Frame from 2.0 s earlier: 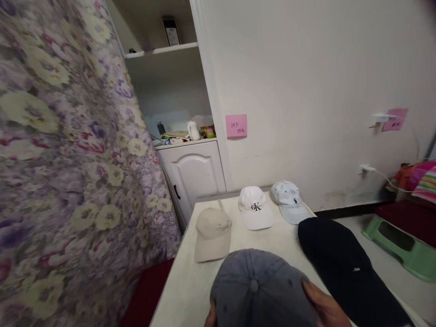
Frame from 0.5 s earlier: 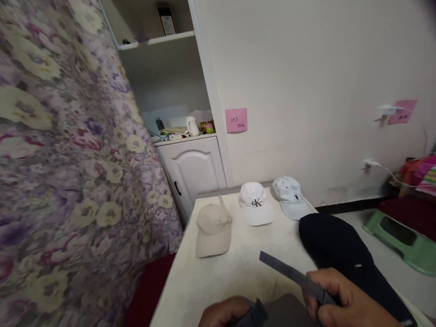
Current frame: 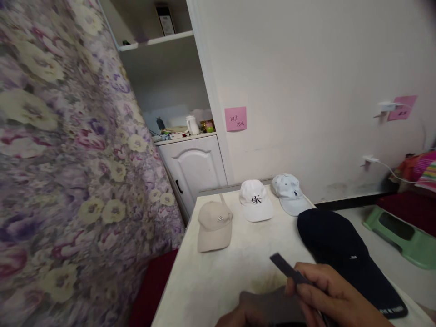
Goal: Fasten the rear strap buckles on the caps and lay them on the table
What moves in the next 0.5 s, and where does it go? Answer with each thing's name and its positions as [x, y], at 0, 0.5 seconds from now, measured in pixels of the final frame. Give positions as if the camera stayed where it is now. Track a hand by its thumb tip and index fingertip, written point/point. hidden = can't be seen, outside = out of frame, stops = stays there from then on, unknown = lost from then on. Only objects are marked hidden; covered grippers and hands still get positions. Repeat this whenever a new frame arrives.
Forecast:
gray-blue baseball cap: [269, 311] [272, 268]
right hand: [292, 288]/[287, 303] [282, 194]/[272, 200]

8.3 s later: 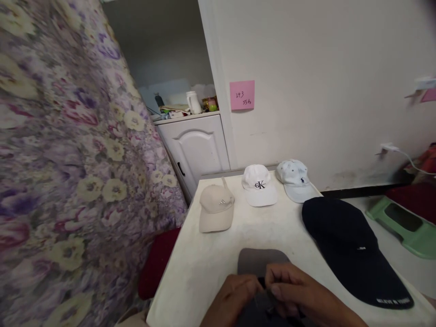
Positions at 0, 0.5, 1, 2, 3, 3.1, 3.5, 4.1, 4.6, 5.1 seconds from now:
right hand: [269, 293]/[274, 298] [269, 296]/[274, 301] [270, 300]/[274, 303] [266, 295]/[271, 294] [262, 298]/[260, 281] [263, 301]/[259, 285] [268, 307]/[263, 301] [265, 290]/[265, 292] [263, 283]/[265, 291] [263, 290]/[262, 290]

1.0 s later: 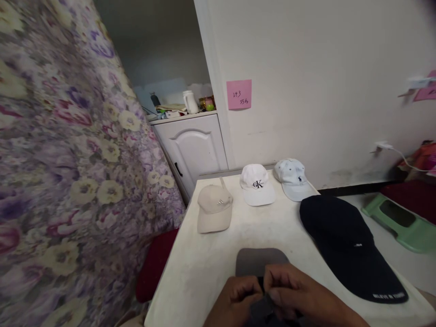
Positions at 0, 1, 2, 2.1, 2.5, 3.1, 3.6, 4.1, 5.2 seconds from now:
left hand: [268, 297]/[262, 314] [264, 303]/[263, 307] [263, 304]/[258, 303] [265, 307]/[261, 303] [271, 306]/[269, 304] [272, 307]/[271, 302] [270, 305]/[270, 303] [271, 305]/[268, 303] [266, 290]/[263, 293]
right hand: [269, 300]/[274, 302] [265, 295]/[270, 294] [262, 298]/[259, 280] [263, 301]/[259, 285] [268, 307]/[262, 301] [264, 290]/[264, 292] [262, 283]/[264, 290] [262, 290]/[261, 290] [262, 288]/[262, 287]

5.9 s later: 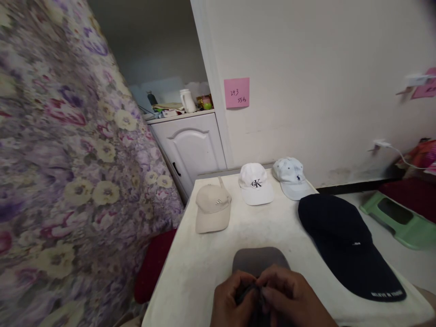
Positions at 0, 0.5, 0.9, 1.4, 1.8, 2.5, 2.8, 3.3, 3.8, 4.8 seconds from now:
gray-blue baseball cap: [259, 291] [258, 291] [257, 291] [253, 289] [250, 296] [254, 302] [254, 302] [255, 306] [256, 312] [257, 314]
left hand: [259, 290]/[260, 292] [256, 289]/[260, 290] [262, 295]/[264, 297] [254, 309]/[254, 304] [258, 303]/[258, 295] [256, 305]/[256, 302] [254, 304]/[256, 300] [257, 302]/[259, 296] [261, 305]/[263, 296] [262, 305]/[263, 299]
right hand: [259, 290]/[258, 292] [261, 296]/[256, 287] [262, 300]/[256, 301] [254, 291]/[259, 296] [253, 298]/[255, 300] [252, 294]/[258, 297] [259, 291]/[257, 295] [265, 291]/[262, 300] [267, 294]/[265, 300] [269, 300]/[268, 306]

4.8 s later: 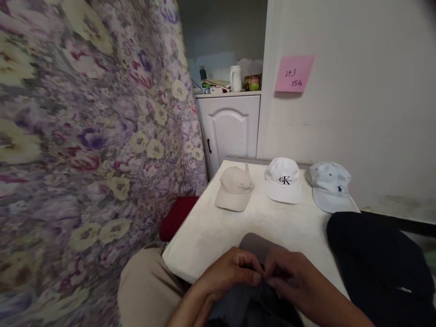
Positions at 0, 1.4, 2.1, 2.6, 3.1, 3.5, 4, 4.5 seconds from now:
left hand: [265, 285]/[266, 280] [265, 282]/[268, 283] [264, 280]/[267, 282] [265, 282]/[270, 285] [267, 283]/[269, 284] [264, 280]/[270, 282] [258, 280]/[259, 276] [258, 284]/[255, 287]
right hand: [271, 284]/[270, 288] [272, 284]/[274, 281] [268, 280]/[271, 280] [267, 284]/[273, 282] [267, 284]/[272, 282] [268, 284]/[258, 264] [264, 285]/[261, 277] [262, 290]/[263, 285]

